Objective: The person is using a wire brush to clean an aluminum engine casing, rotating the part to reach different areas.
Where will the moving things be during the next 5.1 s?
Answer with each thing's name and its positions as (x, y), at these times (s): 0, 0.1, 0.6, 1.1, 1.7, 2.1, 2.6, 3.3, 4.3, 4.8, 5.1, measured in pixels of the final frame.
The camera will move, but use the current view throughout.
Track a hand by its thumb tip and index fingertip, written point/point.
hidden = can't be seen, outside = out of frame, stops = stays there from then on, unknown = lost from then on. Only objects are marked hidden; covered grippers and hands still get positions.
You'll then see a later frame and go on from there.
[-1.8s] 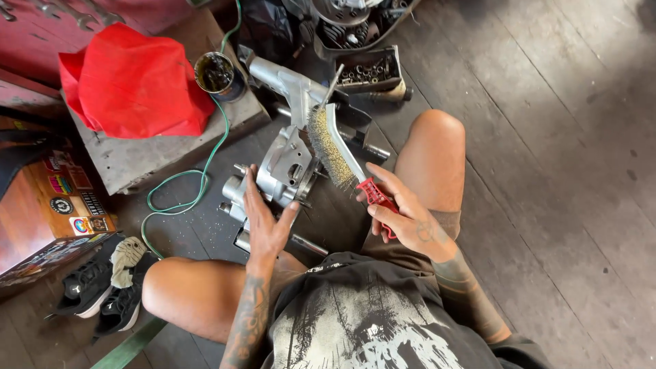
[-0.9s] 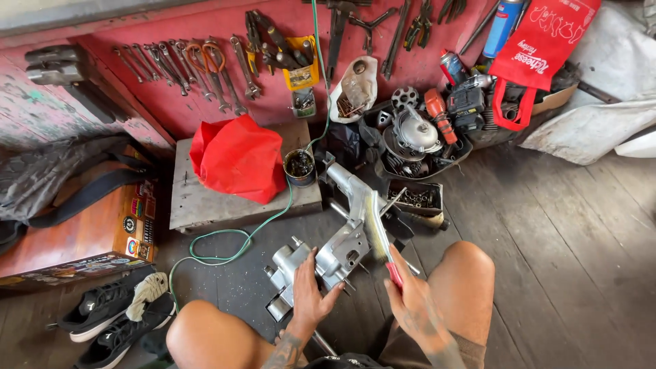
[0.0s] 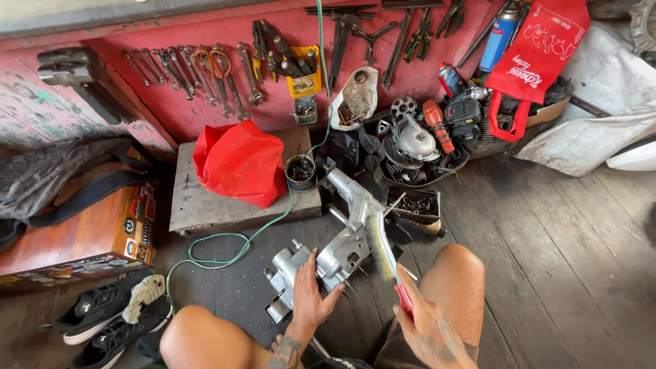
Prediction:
red-handled wire brush: (391, 264) (394, 274) (389, 263) (388, 246) (385, 260) (378, 240) (375, 243) (384, 244) (383, 242) (381, 237) (392, 261)
right hand: (399, 307)/(402, 263) (403, 324)/(407, 277) (400, 306)/(400, 261) (388, 284)/(395, 243) (397, 303)/(396, 256) (386, 278)/(389, 234) (387, 281)/(386, 239) (387, 283)/(392, 237) (381, 278)/(395, 238) (385, 277)/(393, 234) (402, 299)/(403, 253)

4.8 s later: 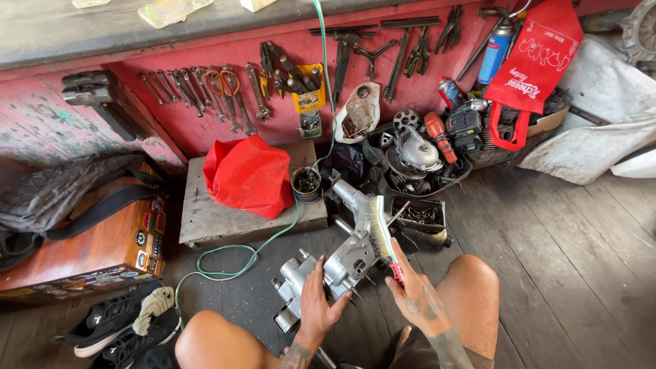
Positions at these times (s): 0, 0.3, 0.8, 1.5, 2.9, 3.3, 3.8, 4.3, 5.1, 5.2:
red-handled wire brush: (387, 243) (399, 267) (393, 261) (388, 242) (404, 277) (396, 263) (395, 273) (400, 277) (389, 249) (389, 251)
right hand: (392, 282)/(399, 240) (410, 304)/(409, 259) (407, 302)/(405, 257) (393, 278)/(399, 236) (413, 316)/(412, 269) (402, 305)/(404, 259) (407, 320)/(406, 274) (410, 322)/(410, 276) (400, 291)/(401, 249) (401, 292)/(402, 251)

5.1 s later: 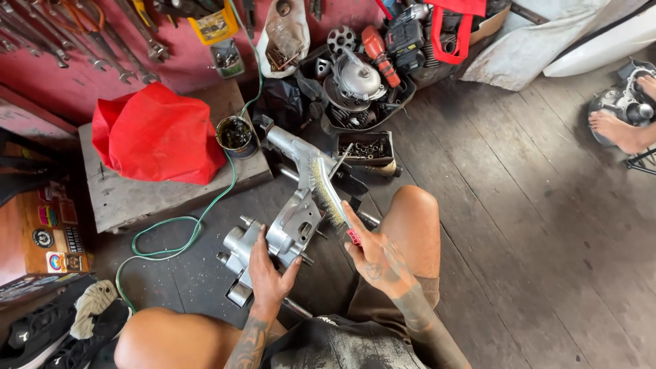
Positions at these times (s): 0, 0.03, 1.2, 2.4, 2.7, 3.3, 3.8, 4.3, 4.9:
red-handled wire brush: (335, 203) (334, 205) (335, 203) (352, 224) (333, 197) (336, 207) (333, 202) (331, 200) (341, 213)
right hand: (352, 244)/(347, 201) (353, 246)/(348, 203) (342, 240)/(345, 196) (360, 261)/(363, 220) (339, 233)/(343, 189) (347, 245)/(347, 202) (342, 239)/(345, 196) (342, 237)/(343, 194) (351, 250)/(353, 208)

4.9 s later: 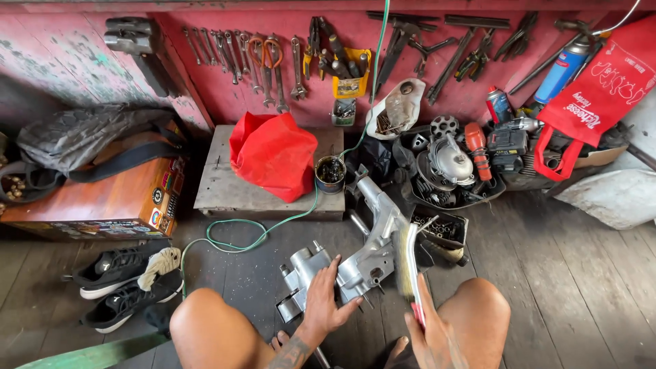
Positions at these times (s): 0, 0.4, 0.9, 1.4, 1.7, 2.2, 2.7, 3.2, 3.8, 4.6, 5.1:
red-handled wire brush: (411, 275) (408, 258) (409, 261) (408, 266) (410, 263) (408, 261) (410, 259) (410, 262) (407, 262) (415, 288) (414, 292)
right hand: (410, 314)/(424, 274) (407, 296)/(420, 257) (409, 301)/(420, 261) (409, 307)/(420, 266) (413, 301)/(423, 261) (408, 299)/(421, 259) (409, 296)/(423, 257) (408, 298)/(423, 258) (408, 302)/(420, 262) (415, 334)/(429, 290) (418, 341)/(423, 292)

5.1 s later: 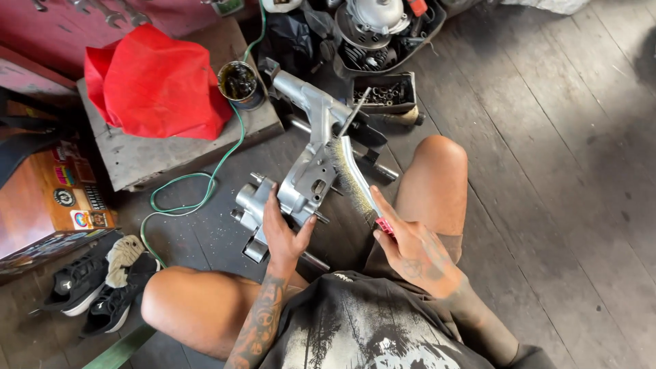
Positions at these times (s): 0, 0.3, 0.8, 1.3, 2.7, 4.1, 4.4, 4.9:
red-handled wire brush: (363, 190) (336, 130) (336, 133) (334, 136) (356, 176) (337, 138) (358, 172) (355, 169)
right hand: (380, 235)/(372, 186) (342, 172)/(348, 126) (349, 172)/(350, 124) (348, 175)/(346, 128) (366, 218)/(372, 171) (352, 177)/(351, 130) (371, 212)/(372, 170) (366, 211)/(368, 165)

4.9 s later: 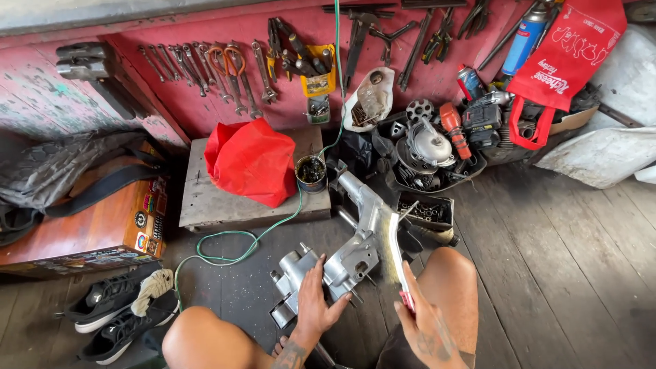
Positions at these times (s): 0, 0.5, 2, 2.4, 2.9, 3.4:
red-handled wire brush: (397, 262) (392, 250) (396, 243) (392, 238) (392, 244) (394, 244)
right hand: (398, 304)/(408, 263) (393, 287)/(405, 249) (397, 281)/(408, 243) (396, 277)/(404, 237) (398, 290)/(401, 247) (404, 286)/(403, 242)

